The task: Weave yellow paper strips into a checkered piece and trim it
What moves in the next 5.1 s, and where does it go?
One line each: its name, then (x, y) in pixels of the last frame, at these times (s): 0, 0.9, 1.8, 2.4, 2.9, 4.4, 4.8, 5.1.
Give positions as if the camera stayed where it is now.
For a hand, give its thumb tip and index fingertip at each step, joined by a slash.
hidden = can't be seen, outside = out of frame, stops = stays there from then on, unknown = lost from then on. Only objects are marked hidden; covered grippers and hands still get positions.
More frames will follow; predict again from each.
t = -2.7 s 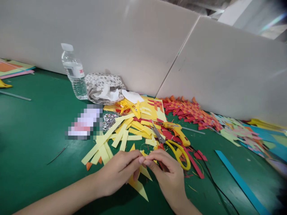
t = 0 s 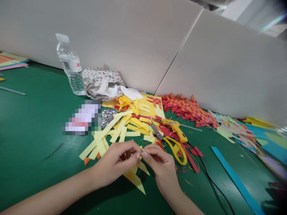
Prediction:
yellow checkered woven paper piece: (134, 173) (123, 163) (124, 159) (130, 165) (130, 170) (148, 109) stops
small googly eye: (141, 152) (119, 167) (119, 165) (119, 164) (119, 170) hidden hidden hidden
left hand: (139, 155)/(139, 159) (121, 137)/(124, 138) (121, 135)/(124, 134) (123, 135)/(121, 135) (124, 133)/(126, 130) (133, 148)/(130, 147) (127, 142)/(117, 142) (125, 142)/(118, 140)
right hand: (143, 154)/(143, 153) (123, 166)/(117, 166) (122, 173)/(116, 166) (134, 161)/(134, 144) (137, 159)/(133, 153) (164, 132)/(163, 120) (164, 148)/(163, 140) (157, 153)/(153, 147)

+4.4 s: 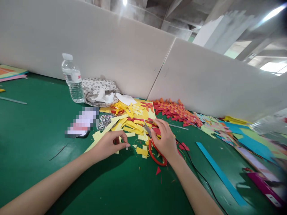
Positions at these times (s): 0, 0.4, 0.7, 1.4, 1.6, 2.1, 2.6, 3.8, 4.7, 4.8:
pale yellow folded paper strip: hidden hidden hidden hidden hidden (142, 118) (138, 125) (117, 109) (125, 112) (135, 122)
pale yellow folded paper strip: hidden hidden hidden hidden hidden (157, 120) (149, 125) (135, 139) (122, 162) (122, 162)
bright yellow folded paper strip: hidden hidden hidden hidden hidden hidden hidden hidden (149, 125) (166, 117)
left hand: (129, 144)/(126, 144) (124, 141)/(116, 141) (122, 140)/(116, 140) (110, 135)/(108, 137) (112, 130)/(112, 129) (139, 128)/(131, 124) (136, 132)/(132, 128) (119, 121)/(116, 118) (125, 124)/(126, 124) (131, 129)/(131, 134)
right hand: (154, 130)/(153, 120) (155, 142)/(153, 136) (149, 147)/(146, 142) (117, 157)/(116, 151) (123, 153)/(119, 152) (171, 130)/(167, 125) (158, 132)/(157, 129) (142, 152)/(142, 148) (155, 126)/(158, 123) (163, 127)/(165, 126)

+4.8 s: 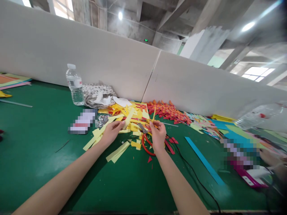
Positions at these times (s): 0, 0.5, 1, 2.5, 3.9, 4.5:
pale yellow folded paper strip: (129, 118) (132, 124) (132, 124) (137, 126) (134, 126) (127, 130)
bright yellow folded paper strip: (154, 113) (149, 116) (136, 124) (132, 121) (129, 123) (126, 123)
left hand: (125, 123)/(125, 128) (129, 126)/(126, 132) (128, 127)/(124, 125) (130, 132)/(127, 120) (130, 129)/(128, 127) (127, 126)/(125, 125)
right hand: (152, 121)/(154, 122) (143, 125)/(148, 124) (134, 130)/(140, 125) (136, 128)/(144, 123) (134, 129)/(141, 122) (132, 132)/(134, 132)

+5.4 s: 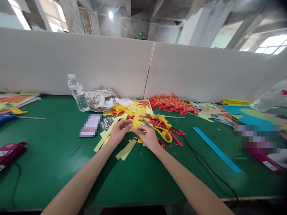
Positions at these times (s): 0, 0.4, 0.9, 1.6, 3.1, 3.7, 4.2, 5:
pale yellow folded paper strip: (137, 125) (134, 123) (135, 127) (133, 125) (126, 130) (128, 130) stops
pale yellow folded paper strip: (126, 149) (126, 149) (126, 149) (126, 149) (125, 148) (135, 124) (144, 114) (142, 114)
bright yellow folded paper strip: (135, 120) (138, 117) (146, 122) (145, 123) (119, 112) (125, 114) (127, 114) (128, 113)
left hand: (133, 125)/(132, 123) (134, 127)/(132, 126) (136, 129)/(134, 127) (137, 131)/(137, 130) (123, 119)/(120, 120) (126, 121)/(124, 117) (128, 122)/(123, 121) (128, 123)/(125, 121)
right hand: (135, 131)/(136, 132) (137, 128)/(138, 129) (139, 127)/(140, 128) (138, 126)/(141, 127) (132, 145)/(135, 144) (142, 125)/(141, 125) (147, 120)/(146, 120) (150, 120)/(146, 122)

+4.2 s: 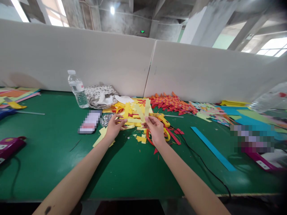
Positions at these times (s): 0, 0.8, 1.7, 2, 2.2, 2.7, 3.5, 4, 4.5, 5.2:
pale yellow folded paper strip: (128, 126) (129, 126) (118, 132) (124, 138) (125, 140) (127, 140) (125, 140) (126, 133) (128, 131) (126, 131)
pale yellow folded paper strip: (144, 112) (141, 111) (148, 130) (151, 132) (146, 131) (148, 133) (140, 146) (149, 155) (146, 151) (134, 120)
bright yellow folded paper strip: (126, 111) (127, 111) (119, 112) (133, 118) (135, 122) (136, 126) (134, 125) (131, 121) (134, 119) (133, 119)
left hand: (128, 120)/(123, 119) (128, 120)/(124, 119) (121, 119)/(122, 119) (125, 123)/(127, 124) (127, 125)/(129, 126) (127, 126)/(130, 127) (127, 124)/(131, 125) (122, 121)/(125, 119) (125, 118)/(127, 117) (126, 119)/(127, 119)
right hand: (146, 118)/(146, 118) (149, 118)/(146, 120) (147, 121)/(147, 120) (151, 121)/(151, 120) (149, 122)/(148, 121) (148, 122)/(146, 122) (140, 122)/(141, 120) (146, 128)/(146, 126) (153, 155)/(154, 157) (138, 128)/(139, 130)

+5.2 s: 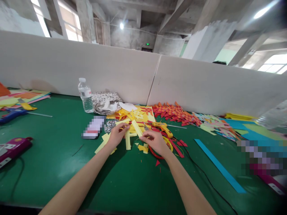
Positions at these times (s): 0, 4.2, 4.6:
pale yellow folded paper strip: (128, 139) (137, 149) (137, 147)
pale yellow folded paper strip: (137, 128) (139, 150) (139, 149)
bright yellow folded paper strip: (136, 127) (144, 136) (144, 134)
left hand: (129, 127)/(130, 127) (138, 139)/(137, 136) (137, 138)/(137, 135)

